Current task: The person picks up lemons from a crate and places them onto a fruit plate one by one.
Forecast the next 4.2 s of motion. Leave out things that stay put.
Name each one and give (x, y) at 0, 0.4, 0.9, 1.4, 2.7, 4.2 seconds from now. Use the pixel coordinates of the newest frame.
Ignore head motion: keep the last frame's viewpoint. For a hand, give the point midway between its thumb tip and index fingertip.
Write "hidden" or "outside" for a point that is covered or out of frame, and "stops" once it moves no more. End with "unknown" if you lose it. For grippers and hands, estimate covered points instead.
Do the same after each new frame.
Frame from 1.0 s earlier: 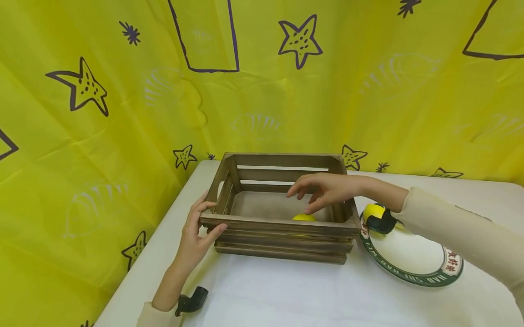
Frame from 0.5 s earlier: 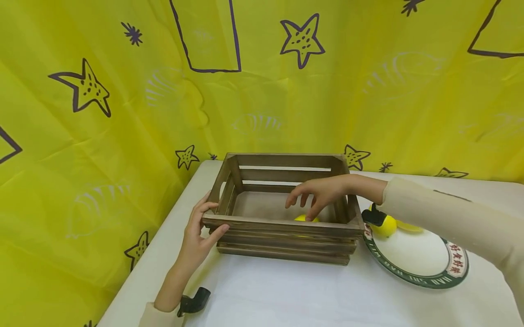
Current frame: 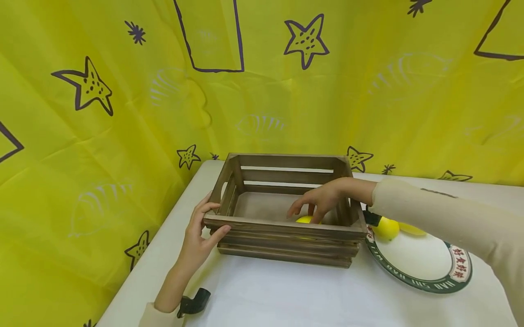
yellow lemon: (307, 222) (306, 223) (305, 224) (305, 223) (298, 197) (348, 183)
right hand: (303, 222) (305, 229) (304, 230) (304, 228) (299, 194) (358, 177)

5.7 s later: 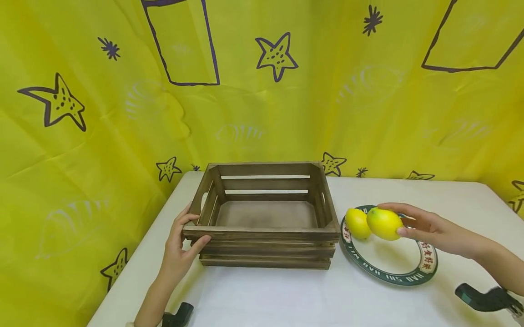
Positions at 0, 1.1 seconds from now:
yellow lemon: (384, 223) (389, 244)
right hand: (396, 219) (394, 242)

